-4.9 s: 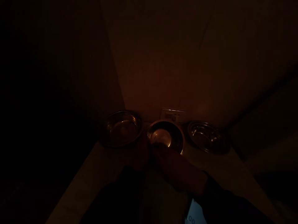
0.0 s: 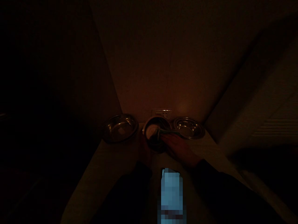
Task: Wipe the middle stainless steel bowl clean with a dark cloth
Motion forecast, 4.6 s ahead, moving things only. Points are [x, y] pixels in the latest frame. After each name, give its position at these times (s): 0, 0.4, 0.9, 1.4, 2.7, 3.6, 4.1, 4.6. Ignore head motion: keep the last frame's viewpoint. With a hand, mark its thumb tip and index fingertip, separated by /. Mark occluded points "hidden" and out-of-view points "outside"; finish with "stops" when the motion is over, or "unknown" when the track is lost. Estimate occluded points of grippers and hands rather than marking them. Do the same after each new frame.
dark cloth: [161, 137] [152, 142] [152, 141] [153, 139] [151, 132] [151, 138] [150, 137] [155, 139]
left hand: [142, 135]/[145, 129] [141, 131]/[146, 127] [139, 127]/[145, 126] [138, 127]/[145, 126] [141, 129]/[146, 127] [138, 126]/[144, 126] [141, 127]/[145, 125] [140, 128]/[142, 127]
right hand: [166, 145]/[159, 138] [152, 146]/[145, 141] [156, 146]/[147, 141] [157, 144]/[149, 142] [154, 138]/[145, 130] [153, 147]/[142, 139] [151, 144]/[141, 136] [159, 144]/[149, 139]

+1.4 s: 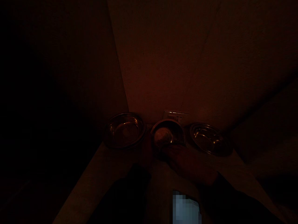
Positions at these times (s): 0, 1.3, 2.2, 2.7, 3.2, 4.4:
dark cloth: [165, 151] [164, 140] [163, 150] [164, 149] [168, 151] [164, 155]
right hand: [170, 159]/[160, 153] [166, 149]/[155, 137] [165, 163]/[151, 150] [164, 159]/[152, 147] [174, 160]/[161, 150] [168, 164]/[157, 156]

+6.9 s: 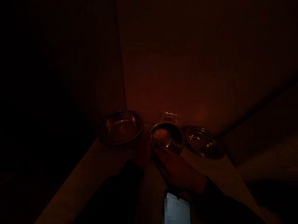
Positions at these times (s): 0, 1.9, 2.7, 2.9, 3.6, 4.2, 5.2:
dark cloth: [158, 152] [157, 152] [161, 141] [165, 141] [157, 147] [167, 159] [170, 157]
right hand: [160, 164]/[151, 150] [154, 160]/[148, 146] [159, 149]/[155, 136] [164, 146]/[161, 134] [156, 161]/[150, 145] [167, 173]/[159, 160] [171, 171]/[161, 159]

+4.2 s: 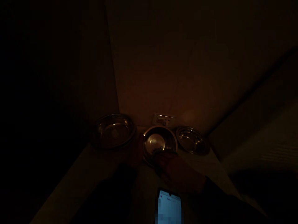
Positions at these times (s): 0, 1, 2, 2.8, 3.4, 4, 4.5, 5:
dark cloth: [159, 159] [162, 156] [152, 154] [151, 154] [148, 155] [159, 152] [158, 156] [173, 145]
right hand: [160, 171]/[152, 160] [163, 169]/[154, 159] [152, 165]/[143, 151] [151, 166]/[144, 154] [148, 166]/[141, 153] [161, 156]/[155, 149] [166, 166]/[155, 154] [174, 146]/[170, 133]

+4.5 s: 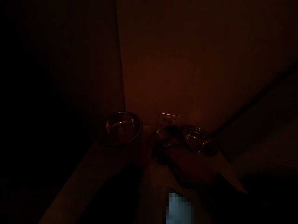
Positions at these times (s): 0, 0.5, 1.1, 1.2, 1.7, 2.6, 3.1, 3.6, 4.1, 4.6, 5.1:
dark cloth: [164, 155] [181, 145] [167, 154] [168, 154] [171, 155] [167, 161] [164, 160] [161, 160] [163, 160] [158, 159] [157, 158]
left hand: [152, 137]/[156, 132] [149, 137]/[155, 133] [148, 136]/[154, 134] [148, 135]/[156, 135] [150, 137]/[155, 135] [148, 136]/[153, 137] [149, 139]/[152, 137] [151, 138]/[153, 136] [151, 136]/[156, 136] [148, 137]/[153, 137] unknown
right hand: [173, 165]/[162, 153] [182, 146]/[177, 132] [173, 165]/[164, 153] [176, 167]/[165, 156] [173, 167]/[168, 159] [169, 170]/[160, 157] [167, 170]/[158, 158] [161, 168]/[153, 156] [162, 166]/[155, 154] [160, 168]/[153, 157] [156, 167]/[149, 156]

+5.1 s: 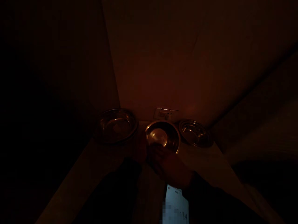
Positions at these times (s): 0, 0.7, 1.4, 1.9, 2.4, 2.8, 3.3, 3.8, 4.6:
dark cloth: [153, 153] [160, 154] [163, 153] [159, 154] [165, 153] [159, 156] [156, 156] [155, 155] [163, 157]
right hand: [152, 161]/[146, 151] [158, 164]/[153, 156] [161, 165]/[156, 155] [157, 161]/[152, 150] [166, 163]/[160, 156] [161, 167]/[155, 157] [156, 166]/[151, 156] [152, 161]/[148, 150] [158, 166]/[154, 156]

